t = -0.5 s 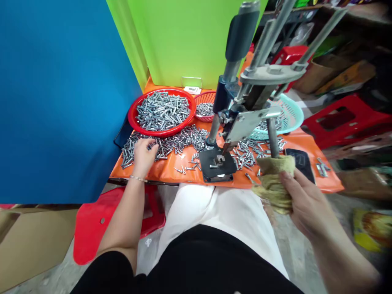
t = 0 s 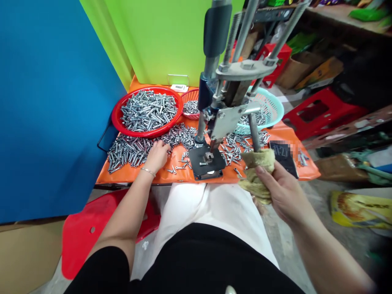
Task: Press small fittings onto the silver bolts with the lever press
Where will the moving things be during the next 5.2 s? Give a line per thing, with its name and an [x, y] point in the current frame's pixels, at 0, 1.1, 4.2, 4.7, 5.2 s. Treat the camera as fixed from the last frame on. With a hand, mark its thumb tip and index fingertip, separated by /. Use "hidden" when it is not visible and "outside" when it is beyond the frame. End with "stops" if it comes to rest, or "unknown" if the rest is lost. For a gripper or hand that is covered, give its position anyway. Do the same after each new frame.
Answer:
press lever wrapped in yellow cloth: [259, 170] [264, 167] hidden hidden [244, 153]
left hand: [165, 152]/[170, 151] [211, 158]/[211, 156] [213, 154]/[214, 154] [212, 153]/[214, 153] [206, 163]/[209, 151]

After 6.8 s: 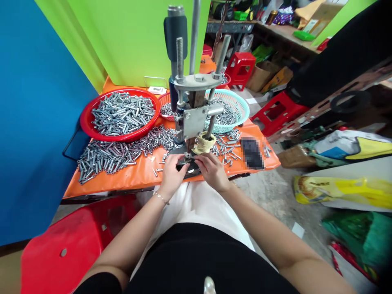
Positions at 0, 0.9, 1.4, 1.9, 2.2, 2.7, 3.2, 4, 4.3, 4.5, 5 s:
press lever wrapped in yellow cloth: [205, 142] [208, 144] [226, 160] [214, 149] [215, 150] [235, 162] [222, 159] [221, 157] stops
silver bolt: [187, 162] [186, 155] [186, 155] [187, 157] [186, 157] [182, 160] [173, 169] [153, 165] hidden hidden hidden
silver bolt: hidden hidden hidden hidden hidden hidden hidden hidden hidden [165, 157] [187, 157]
left hand: [188, 163]/[185, 156] [191, 156]/[190, 155] [190, 153]/[191, 154] [191, 156]/[192, 153] [189, 157]/[192, 154] [181, 157]/[186, 157] [176, 172]/[177, 165] [156, 164]/[158, 164] [166, 160]/[162, 161] [164, 159]/[163, 161] [189, 160]/[188, 160]
right hand: [197, 161]/[192, 157] [200, 152]/[203, 144] [213, 162]/[217, 155] [205, 149]/[211, 147] [205, 150]/[210, 148] [229, 162]/[227, 158] [214, 160]/[215, 155] [209, 160]/[213, 155] stops

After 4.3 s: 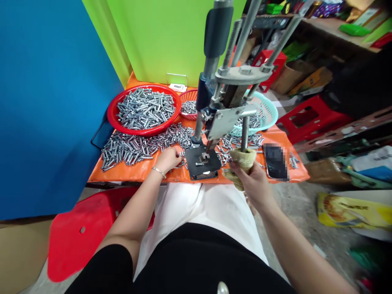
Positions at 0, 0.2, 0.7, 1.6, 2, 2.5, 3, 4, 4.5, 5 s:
press lever wrapped in yellow cloth: [243, 161] [242, 160] [241, 160] [228, 145] [239, 158] [247, 163] [245, 163] [339, 166] [281, 159] [254, 156]
silver bolt: hidden [181, 154] [205, 157] [204, 154] stops
left hand: [181, 158]/[178, 159] [180, 156]/[179, 158] [206, 161]/[206, 160] [203, 154]/[205, 154] [205, 157]/[205, 157] [206, 159]/[208, 158] [204, 158]/[205, 147] [209, 151]/[206, 149] [208, 153]/[210, 151] [208, 153]/[209, 152]
right hand: [229, 163]/[232, 158] [230, 161]/[232, 158] [231, 162]/[232, 156] [219, 146]/[224, 137] [228, 162]/[232, 154] [235, 169]/[239, 162] [234, 168]/[238, 161] outside/[332, 140] unknown

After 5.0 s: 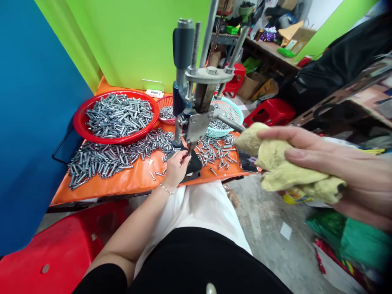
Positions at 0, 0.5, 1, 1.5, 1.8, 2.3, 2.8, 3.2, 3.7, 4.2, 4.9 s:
press lever wrapped in yellow cloth: [227, 153] [215, 153] [228, 165] [237, 166] [230, 167] [227, 165] [226, 165] [228, 165] [227, 164] [225, 164] [282, 154]
silver bolt: [187, 155] [185, 159] [188, 157] [173, 170] [101, 152] hidden hidden hidden hidden hidden hidden
silver bolt: hidden hidden hidden hidden hidden hidden [165, 160] [186, 160] [168, 157] [160, 164] [187, 155]
left hand: [188, 156]/[190, 155] [183, 165]/[186, 154] [191, 156]/[190, 159] [171, 161]/[172, 165] [118, 151]/[112, 148] [158, 160]/[167, 158] [165, 164]/[169, 161] [189, 163]/[187, 163] [170, 160]/[171, 157] [160, 166]/[159, 168] [186, 154]/[186, 156]

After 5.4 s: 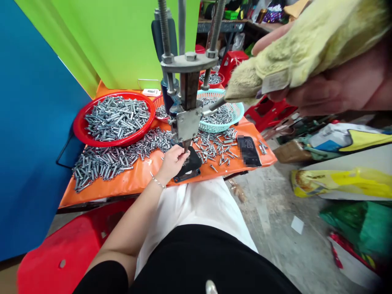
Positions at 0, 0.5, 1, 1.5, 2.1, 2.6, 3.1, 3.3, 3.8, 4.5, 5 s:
press lever wrapped in yellow cloth: [266, 151] [257, 153] [213, 153] [244, 166] [221, 162] [201, 145] [201, 145] [202, 141] [235, 163] [211, 147] [218, 158]
silver bolt: [186, 153] [186, 154] [184, 158] [185, 166] [174, 169] [186, 170] [192, 166] [184, 159] [183, 157] stops
left hand: [188, 153]/[189, 156] [188, 155]/[190, 155] [185, 162]/[187, 151] [185, 159]/[185, 162] [175, 161]/[171, 166] [185, 164]/[179, 169] [189, 169]/[193, 167] [186, 161]/[187, 160] [187, 156]/[187, 155] [189, 155]/[190, 154] [190, 156]/[191, 158]

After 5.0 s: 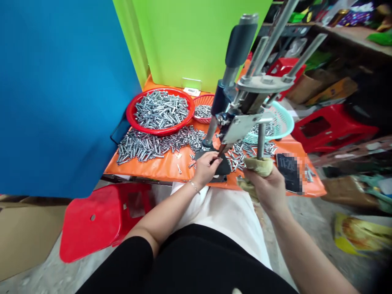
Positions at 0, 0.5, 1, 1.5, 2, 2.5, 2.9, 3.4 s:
press lever wrapped in yellow cloth: [258, 168] [254, 165] [253, 164] [249, 159] [248, 159] [249, 159] [256, 165] [241, 149]
silver bolt: [216, 158] [141, 145] hidden hidden hidden hidden hidden hidden
silver bolt: hidden hidden hidden hidden [191, 156] [205, 163] [216, 157] [215, 158]
left hand: [222, 159]/[222, 162] [151, 142]/[148, 139] [163, 155]/[158, 145] [186, 160]/[186, 159] [188, 159]/[191, 156] [207, 163]/[206, 162] [215, 158]/[214, 159] [216, 158]/[215, 159]
right hand: [242, 168]/[247, 162] [238, 165]/[244, 161] [238, 163]/[244, 161] [235, 160]/[240, 157] [234, 159]/[239, 156] [235, 159]/[239, 156] [240, 165]/[245, 160] [230, 148]/[237, 145]

